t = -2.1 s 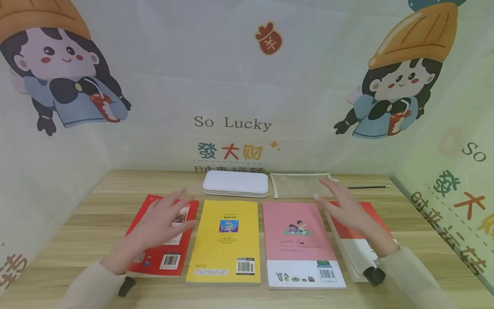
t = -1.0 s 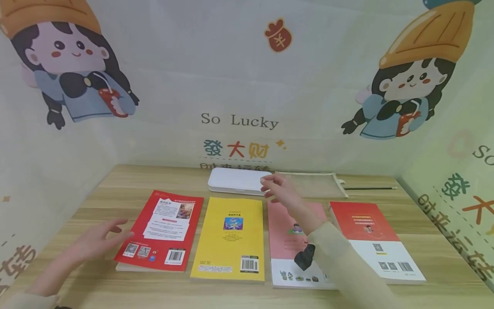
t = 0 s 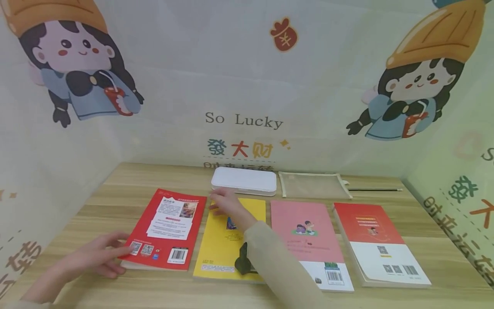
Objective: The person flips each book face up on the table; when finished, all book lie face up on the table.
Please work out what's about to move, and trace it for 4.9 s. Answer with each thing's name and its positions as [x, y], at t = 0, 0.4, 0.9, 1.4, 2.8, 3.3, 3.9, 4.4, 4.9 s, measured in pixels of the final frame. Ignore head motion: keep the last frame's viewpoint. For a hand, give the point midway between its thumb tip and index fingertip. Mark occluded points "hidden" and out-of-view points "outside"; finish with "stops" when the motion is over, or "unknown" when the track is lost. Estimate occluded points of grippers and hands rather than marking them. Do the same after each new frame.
red illustrated storybook: [166, 228] [166, 228] [166, 229] [167, 229] [170, 222] [172, 216] [174, 212] [175, 214] [178, 207]
left hand: [135, 238] [133, 243] [133, 245] [134, 245] [133, 236] [131, 228] [133, 228] [137, 232] [139, 228]
right hand: [206, 192] [198, 193] [199, 192] [202, 185] [209, 183] [214, 179] [216, 173] [217, 173] [220, 171]

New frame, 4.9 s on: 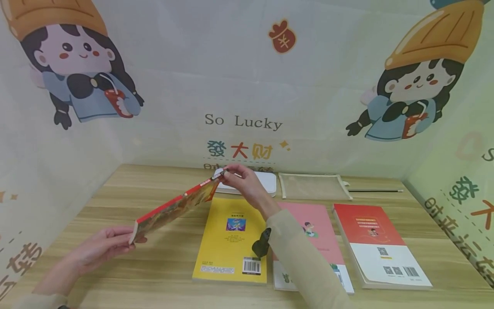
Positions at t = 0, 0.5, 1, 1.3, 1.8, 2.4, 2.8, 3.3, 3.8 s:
red illustrated storybook: [178, 209] [178, 206] [179, 203] [181, 200] [183, 199] [171, 185] [171, 184] [171, 182] [170, 214]
left hand: [139, 229] [140, 232] [141, 231] [141, 224] [142, 222] [135, 217] [137, 217] [136, 213] [130, 210]
right hand: [220, 172] [221, 171] [223, 170] [225, 170] [226, 172] [219, 189] [217, 195] stops

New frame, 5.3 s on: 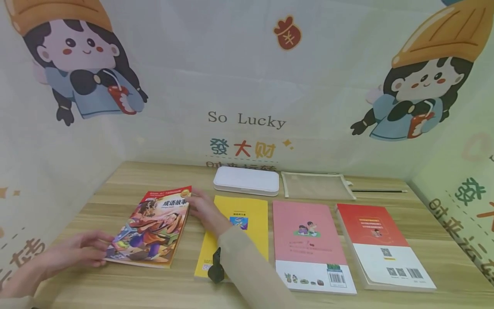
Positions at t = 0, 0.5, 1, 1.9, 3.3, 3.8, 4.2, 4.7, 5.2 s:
left hand: [114, 241] [110, 244] [115, 226] [172, 221] [198, 246] stops
right hand: [185, 191] [180, 192] [191, 186] [217, 190] [263, 196] [260, 196] [255, 197] [260, 190] [257, 189]

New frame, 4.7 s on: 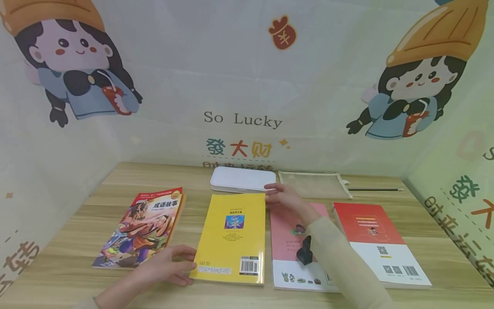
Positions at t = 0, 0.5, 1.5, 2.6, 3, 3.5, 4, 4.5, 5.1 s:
yellow book: [231, 236] [230, 234] [235, 228] [235, 216] [231, 215] [231, 216] [233, 216] [231, 212] [233, 206]
left hand: [195, 251] [194, 250] [195, 253] [192, 236] [187, 239] [185, 242] [186, 237] [183, 232] [186, 231]
right hand: [257, 190] [254, 189] [260, 184] [267, 174] [265, 169] [264, 170] [267, 171] [268, 171] [272, 169]

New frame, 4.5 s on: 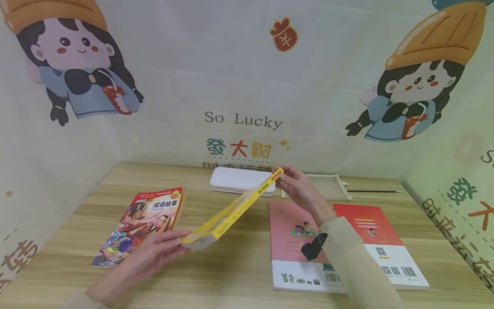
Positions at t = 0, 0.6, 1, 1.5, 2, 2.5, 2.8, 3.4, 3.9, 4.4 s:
yellow book: [232, 212] [233, 206] [232, 207] [231, 207] [233, 209] [234, 211] [233, 210] [230, 210] [229, 219] [227, 226]
left hand: [183, 232] [186, 231] [191, 238] [190, 234] [190, 226] [189, 225] [188, 224] [186, 226] [180, 212] [176, 210]
right hand: [268, 171] [272, 169] [271, 171] [270, 172] [269, 173] [264, 175] [259, 185] [263, 203] [260, 203] [258, 198]

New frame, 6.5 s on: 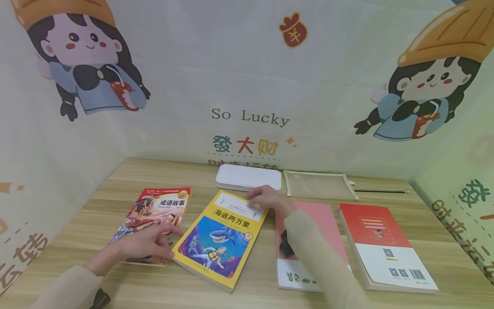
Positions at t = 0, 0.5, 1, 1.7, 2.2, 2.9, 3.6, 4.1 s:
left hand: [179, 239] [179, 240] [184, 241] [188, 244] [189, 244] [197, 226] [241, 237] [258, 248]
right hand: [242, 197] [257, 202] [254, 201] [251, 197] [250, 196] [264, 194] [290, 197] [304, 197]

